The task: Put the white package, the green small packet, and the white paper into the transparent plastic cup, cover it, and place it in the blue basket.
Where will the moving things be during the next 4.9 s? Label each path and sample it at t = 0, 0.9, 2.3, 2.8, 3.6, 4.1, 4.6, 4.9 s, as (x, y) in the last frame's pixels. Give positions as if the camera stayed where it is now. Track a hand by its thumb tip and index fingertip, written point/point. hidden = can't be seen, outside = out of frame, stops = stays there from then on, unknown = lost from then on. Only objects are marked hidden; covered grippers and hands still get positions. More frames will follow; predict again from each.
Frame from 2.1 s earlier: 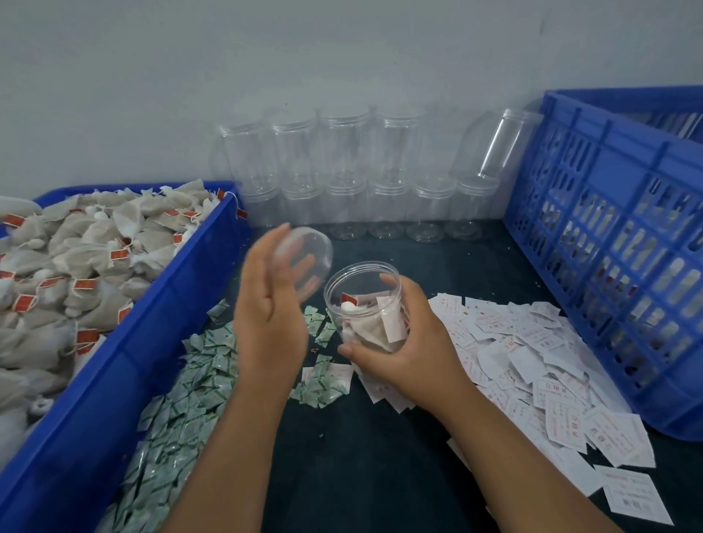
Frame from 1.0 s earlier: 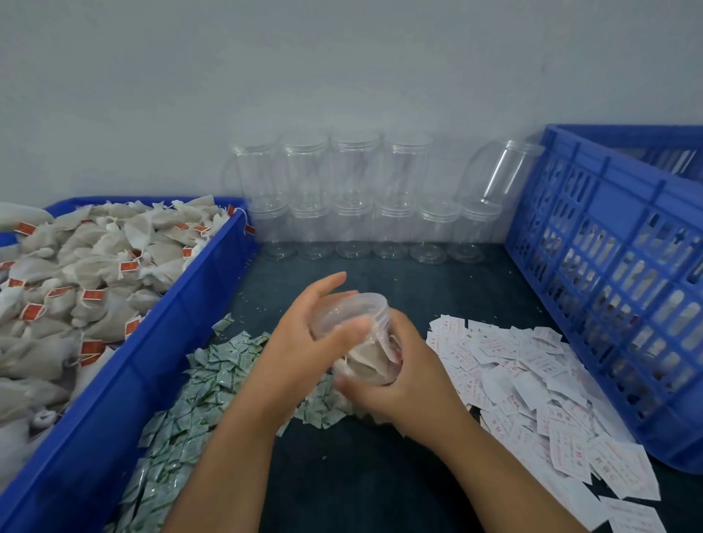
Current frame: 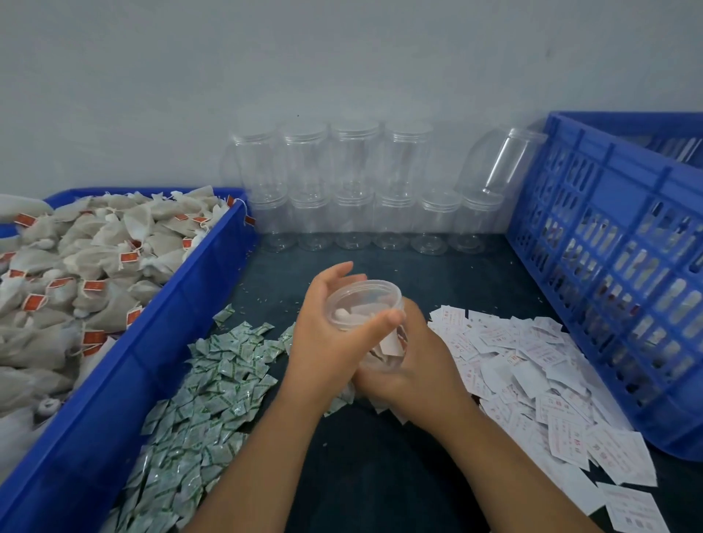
clear plastic jar: (371, 332) (361, 338) (632, 146) hidden hidden hidden hidden hidden
clear round lid: (364, 303) (375, 305) (631, 131) hidden hidden hidden hidden hidden
left hand: (397, 317)/(360, 264) (328, 276)/(354, 253) (654, 331)/(661, 305) (647, 325)/(655, 302) (647, 319)/(652, 312) (390, 342)/(390, 359) (369, 317)/(352, 346) (365, 313)/(348, 345)
right hand: (346, 361)/(367, 300) (344, 350)/(362, 272) (606, 155)/(641, 123) unknown

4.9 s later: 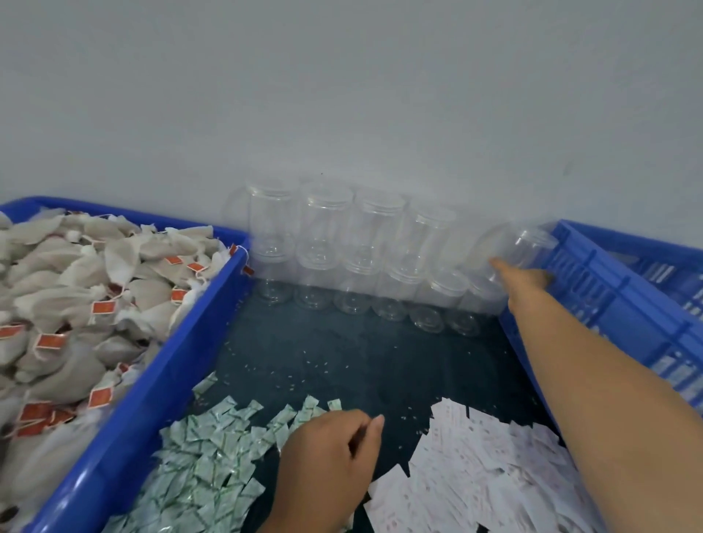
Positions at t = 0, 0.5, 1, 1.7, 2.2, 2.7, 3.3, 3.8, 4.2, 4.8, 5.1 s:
clear plastic jar: (516, 259) (553, 292) (388, 475) (383, 444) (392, 437) (462, 436) (448, 446) (447, 458) (445, 458) (428, 459) (424, 459)
clear round lid: (535, 235) (572, 248) (379, 433) (361, 439) (367, 430) (363, 445) (371, 479) stops
white tea bag with red tag: hidden hidden hidden hidden hidden hidden hidden hidden hidden (85, 288) (262, 369)
white tea bag with red tag: hidden hidden hidden hidden hidden hidden hidden hidden hidden (114, 387) outside
left hand: (380, 423)/(355, 455) (381, 412)/(365, 447) (396, 459)/(383, 360) (388, 430)/(377, 372) (390, 429)/(374, 383) (353, 427)/(342, 401) (244, 289)/(247, 312) (114, 381)/(120, 393) (73, 416)/(56, 433) (88, 311)/(104, 296) (274, 350)/(266, 366)
right hand: (489, 255)/(548, 279) (515, 300)/(554, 285) (382, 501)/(383, 420) (361, 482)/(398, 401) (369, 466)/(419, 397) (414, 453)/(466, 403) (397, 462)/(442, 428) (401, 469)/(443, 429) (413, 476)/(445, 417) (396, 484)/(423, 427) (392, 485)/(418, 426)

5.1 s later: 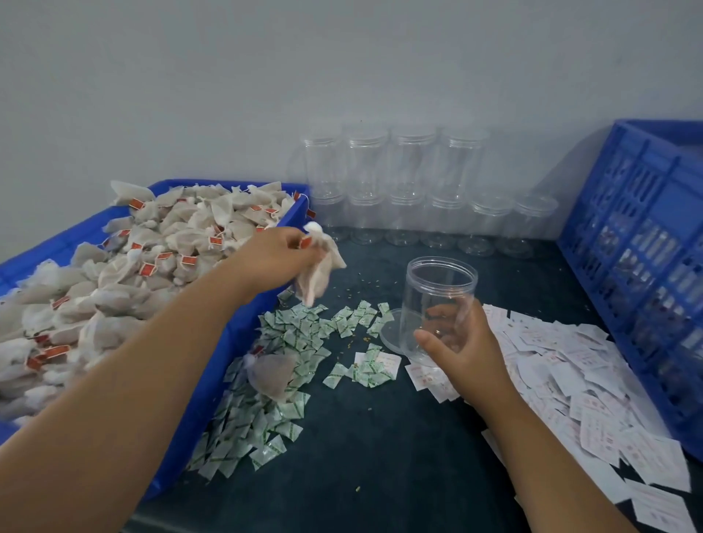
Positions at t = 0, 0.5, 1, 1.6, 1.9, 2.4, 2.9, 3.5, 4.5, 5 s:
clear plastic jar: (436, 308) (417, 316) (419, 313) (419, 312) (419, 314) (422, 314) (418, 315) (413, 319) (412, 322) (406, 323)
white tea bag with red tag: (316, 259) (380, 232) (422, 334) (420, 332) (426, 338) (433, 336) (431, 339) (425, 340) hidden hidden
white tea bag with red tag: hidden (374, 340) (374, 340) (370, 257) (416, 329) hidden hidden hidden hidden hidden
white tea bag with red tag: (271, 374) (261, 366) (261, 366) (261, 366) (261, 366) (285, 366) (324, 309) (364, 275) (393, 346) (384, 344)
left hand: (323, 246)/(319, 258) (389, 230)/(374, 234) (364, 253)/(377, 249) (376, 248)/(364, 249) (384, 250)/(384, 253) (295, 367)/(280, 367) (313, 282)/(306, 282) (359, 269)/(349, 262) (202, 326)/(225, 314) (210, 326)/(216, 327)
right hand: (415, 333)/(438, 296) (395, 354)/(423, 293) (402, 352)/(429, 291) (399, 351)/(429, 292) (400, 354)/(429, 294) (401, 352)/(429, 293) (400, 352)/(426, 295) (395, 359)/(419, 300) (394, 374)/(413, 303) (394, 374)/(409, 305)

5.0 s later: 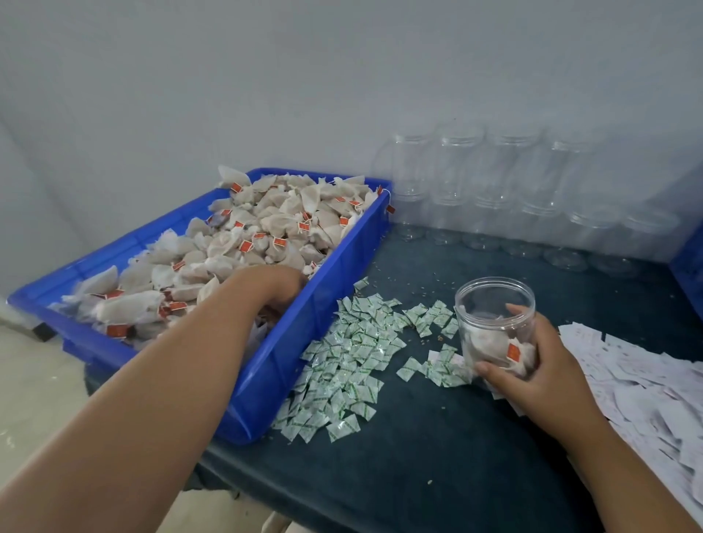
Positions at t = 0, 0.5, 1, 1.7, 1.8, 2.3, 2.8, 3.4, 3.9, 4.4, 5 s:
clear plastic jar: (497, 327) (501, 325) (503, 325) (481, 336) (487, 335) (495, 333) (495, 335) (500, 334) (518, 321) (520, 317) (499, 323)
white tea bag with red tag: (489, 342) (496, 338) (505, 339) hidden hidden hidden hidden hidden hidden hidden hidden
bunch of white tea bags: hidden (284, 255) (288, 210) (474, 212) (489, 218) (491, 254) (510, 285) (500, 322) (517, 324) (520, 318) (500, 320)
small green packet: hidden hidden hidden hidden hidden hidden hidden hidden hidden (449, 340) (498, 294)
left hand: (297, 303)/(301, 305) (276, 246)/(282, 247) (278, 192)/(287, 189) (452, 202)/(450, 204) (467, 205)/(468, 210) (482, 242)/(488, 232) (506, 261)/(503, 261) (517, 290)/(499, 294) (458, 238)/(463, 254) (453, 344)/(443, 338) (501, 293)/(508, 281)
right hand: (478, 376)/(501, 310) (482, 368)/(504, 311) (481, 366)/(505, 309) (464, 379)/(485, 321) (465, 377)/(486, 318) (474, 366)/(499, 318) (473, 365)/(497, 314) (475, 366)/(501, 314) (490, 350)/(520, 306) (491, 348)/(524, 304) (473, 359)/(509, 301)

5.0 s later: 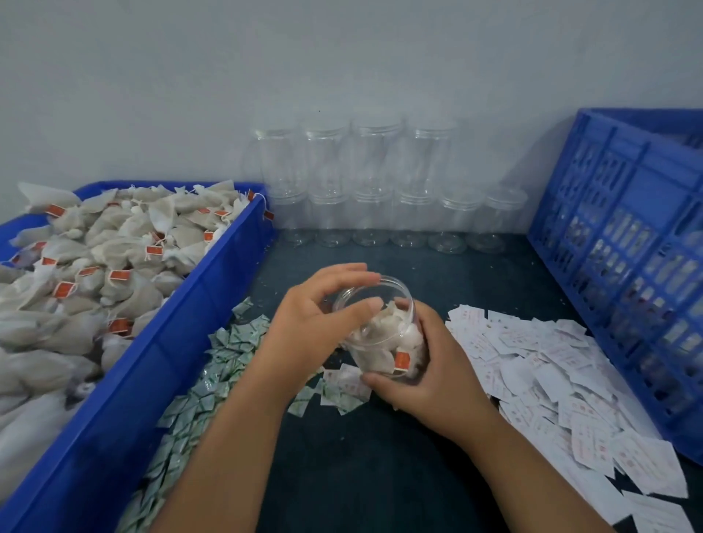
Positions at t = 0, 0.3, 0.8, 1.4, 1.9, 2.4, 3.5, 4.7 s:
clear plastic jar: (382, 330) (436, 298) (456, 294) (445, 298) (381, 332) (422, 303) (381, 339) (373, 368)
clear round lid: hidden (385, 336) (385, 336) (385, 336) (385, 336) (385, 336) (360, 305) (364, 300)
bunch of white tea bags: (382, 326) (435, 301) (453, 299) (443, 302) (379, 341) (421, 307) hidden hidden
white paper slip with red print: hidden (397, 388) (404, 384) (379, 351) (381, 319) (417, 305) (367, 341) (361, 341)
left hand: (377, 298)/(381, 283) (379, 316)/(369, 325) (406, 382)/(405, 371) (370, 356)/(369, 323) (376, 312)/(365, 313) (377, 327)/(357, 313) (361, 291)/(374, 272) (379, 315)/(375, 265)
right hand: (360, 378)/(389, 304) (403, 337)/(442, 283) (426, 316)/(461, 281) (417, 323)/(450, 283) (361, 381)/(387, 305) (393, 345)/(426, 282) (357, 387)/(378, 311) (357, 388)/(359, 333)

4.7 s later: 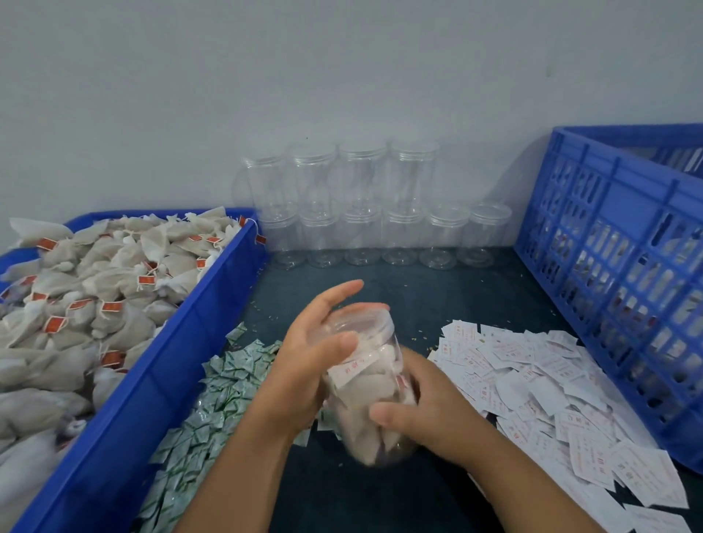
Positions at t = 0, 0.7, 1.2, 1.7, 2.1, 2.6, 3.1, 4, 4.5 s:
clear plastic jar: (368, 390) (368, 360) (391, 345) (389, 328) (556, 206) outside hidden hidden hidden
clear round lid: (355, 324) (352, 323) (392, 302) (402, 304) (618, 169) outside hidden hidden hidden
white paper slip with red print: (355, 364) (374, 334) (388, 313) (406, 323) hidden hidden hidden hidden hidden
left hand: (370, 338)/(366, 287) (377, 336)/(347, 281) (371, 321)/(379, 306) (341, 309)/(372, 294) (464, 270)/(467, 226) (542, 326)/(543, 341) (522, 329)/(522, 345) (491, 308)/(494, 325) (352, 320)/(340, 350)
right hand: (353, 413)/(353, 355) (349, 402)/(364, 343) (363, 376)/(379, 317) (361, 349)/(402, 267) (547, 236)/(597, 135) (690, 144)/outside (689, 236)/(698, 220) (476, 253)/(497, 282) (375, 284)/(390, 298)

